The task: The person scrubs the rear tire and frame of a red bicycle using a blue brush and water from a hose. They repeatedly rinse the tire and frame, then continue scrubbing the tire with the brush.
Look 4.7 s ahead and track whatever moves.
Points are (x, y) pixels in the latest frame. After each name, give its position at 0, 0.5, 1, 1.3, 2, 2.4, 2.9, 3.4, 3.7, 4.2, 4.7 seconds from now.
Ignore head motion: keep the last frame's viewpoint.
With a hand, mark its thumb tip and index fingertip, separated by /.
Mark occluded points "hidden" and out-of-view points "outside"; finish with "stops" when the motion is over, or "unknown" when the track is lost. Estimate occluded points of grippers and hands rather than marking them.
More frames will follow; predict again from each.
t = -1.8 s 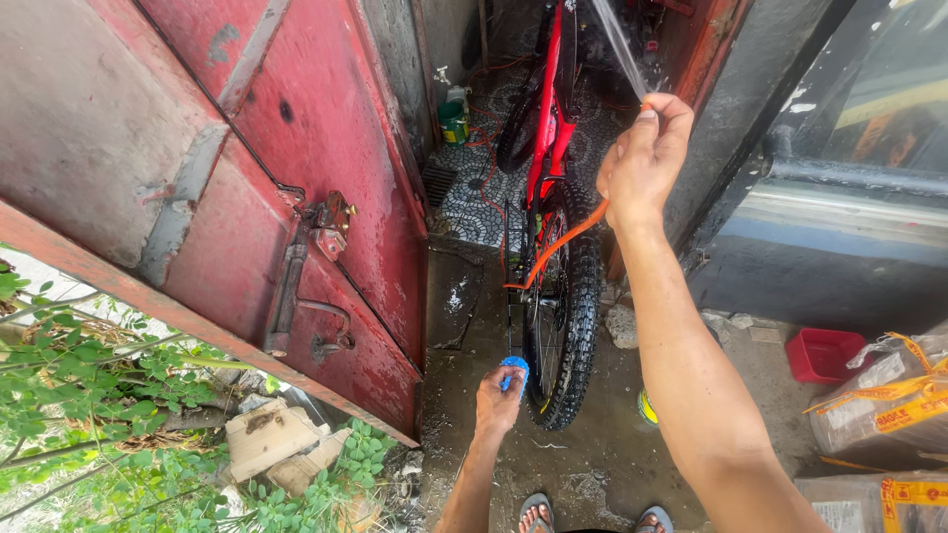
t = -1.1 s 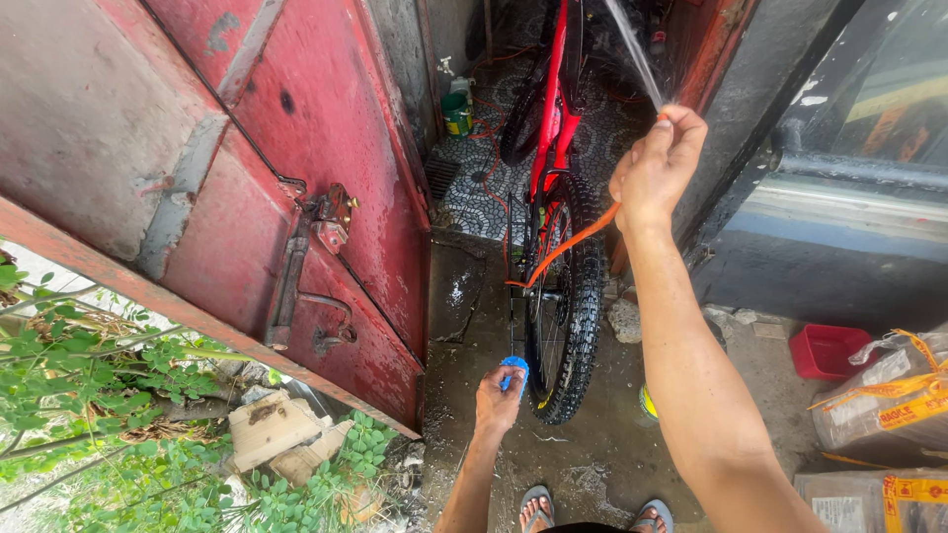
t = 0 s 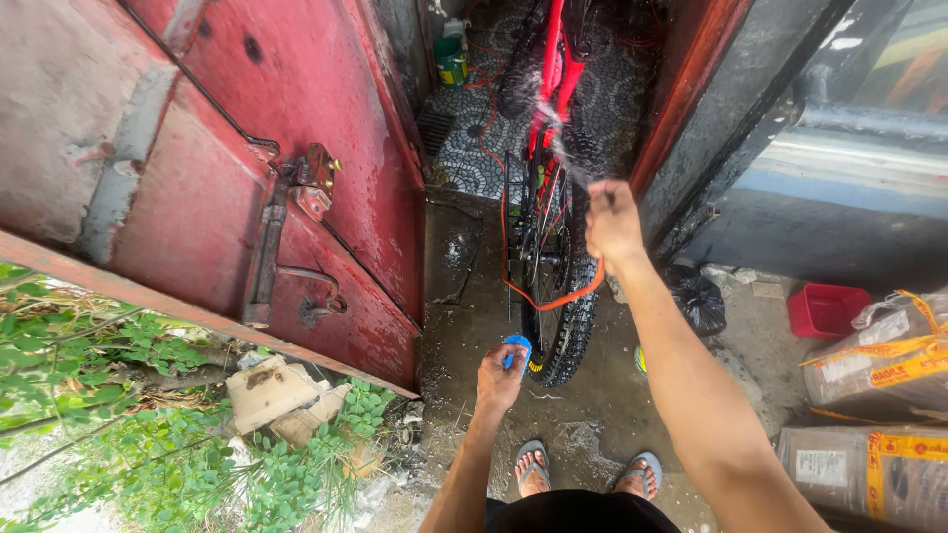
blue scrub brush: (515, 349) (549, 306) (561, 271) (549, 311) (571, 258) (587, 251) (555, 255) (505, 272) (501, 295) (515, 264) (530, 313)
orange water hose: (569, 298) (592, 395) (603, 387) (601, 384) (595, 383) (601, 372) (574, 348) (526, 312) (532, 334) (535, 316) (609, 366)
bicycle rear wheel with knobby tire: (560, 259) (560, 259) (608, 229) (600, 226) (607, 225) (599, 236) (596, 239) (571, 249) stops
left hand: (523, 353)/(521, 351) (578, 316)/(560, 309) (633, 274)/(577, 260) (622, 309)/(567, 284) (615, 273)/(605, 248) (564, 224)/(573, 228) (522, 242)/(537, 240) (471, 262)/(480, 261) (468, 276)/(471, 274) (478, 250)/(481, 250) (594, 325)/(553, 304)
right hand: (597, 191)/(595, 193) (619, 337)/(615, 332) (630, 329)/(627, 319) (623, 325)/(622, 317) (609, 328)/(606, 319) (611, 318)/(608, 310) (579, 345)/(573, 332) (523, 359)/(490, 304) (511, 405)/(459, 360) (520, 375)/(490, 325) (633, 305)/(635, 298)

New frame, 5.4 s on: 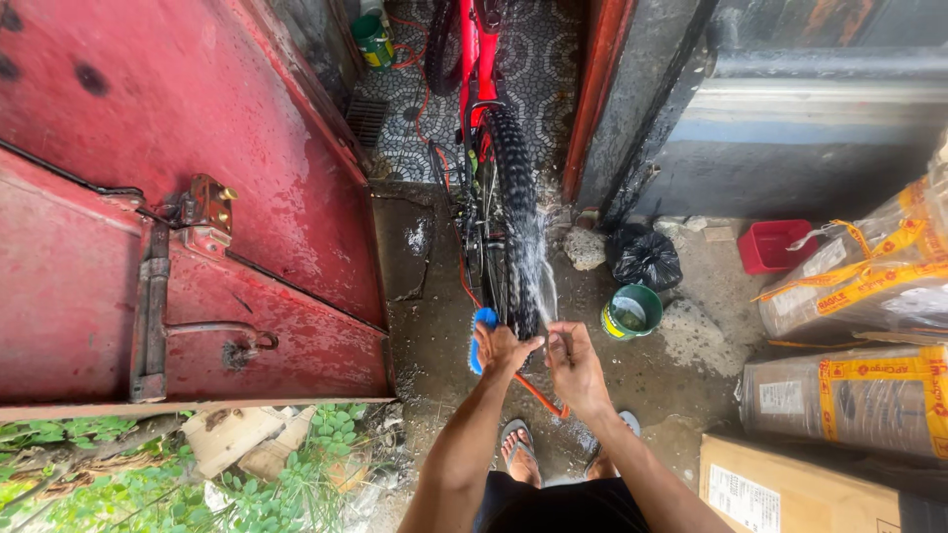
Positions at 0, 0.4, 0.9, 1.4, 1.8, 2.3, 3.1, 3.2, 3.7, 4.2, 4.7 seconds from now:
blue scrub brush: (480, 338) (486, 297) (478, 298) (460, 362) (451, 385) (453, 389) (461, 367) (465, 356) (489, 327) (484, 315) (487, 305)
orange water hose: (541, 397) (538, 400) (529, 407) (513, 422) (498, 408) (497, 412) (512, 378) (518, 377) (544, 397) (539, 394) (536, 394)
bicycle rear wheel with knobby tire: (507, 237) (510, 238) (505, 245) (502, 263) (506, 270) (507, 275) (505, 269) (505, 269) (511, 240) stops
left hand: (544, 336)/(503, 329) (550, 297)/(503, 296) (537, 295)/(494, 288) (501, 364)/(488, 368) (485, 388)/(470, 393) (486, 389)/(472, 395) (492, 369)/(484, 372) (495, 356)/(485, 357) (553, 329)/(515, 317) (546, 313)/(497, 299) (539, 297)/(504, 293)
right hand: (552, 341)/(551, 333) (550, 351)/(548, 343) (537, 356)/(535, 349) (520, 374)/(519, 369) (516, 368)/(518, 358) (517, 368)/(518, 356) (542, 316)/(542, 305) (550, 316)/(552, 307) (552, 334)/(554, 329) stops

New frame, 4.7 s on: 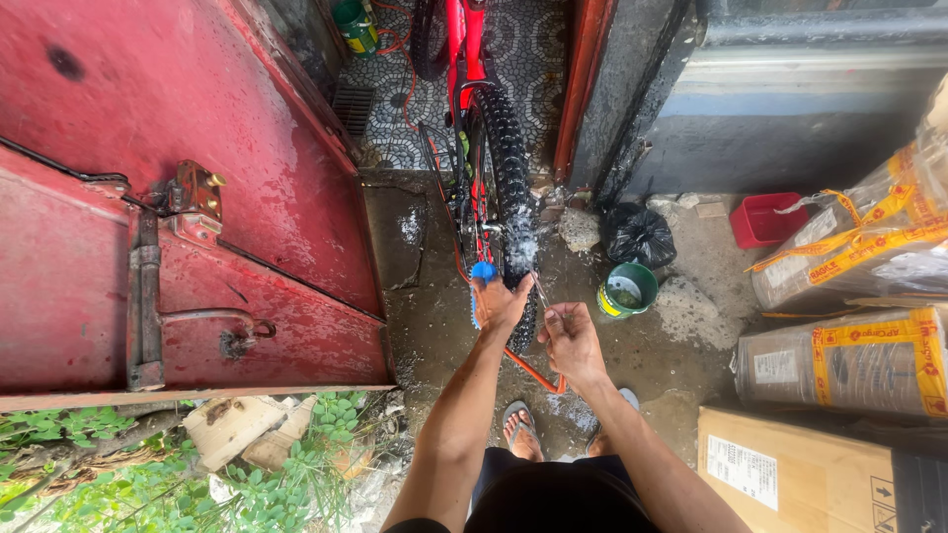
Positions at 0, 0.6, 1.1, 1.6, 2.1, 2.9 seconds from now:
blue scrub brush: (480, 289) (489, 296) (428, 391) (314, 445) (258, 466) (322, 425)
orange water hose: (535, 373) (531, 375) (452, 358) (338, 400) (303, 400) (337, 374)
left hand: (533, 277)/(497, 276) (518, 297)/(505, 299) (450, 406)/(443, 394) (344, 440)/(341, 436) (277, 445)/(274, 445) (295, 416)/(290, 413)
right hand: (547, 313)/(551, 313) (527, 323)/(531, 321) (441, 322)/(437, 320) (344, 380)/(321, 365) (316, 414)/(311, 410) (282, 411)/(282, 399)

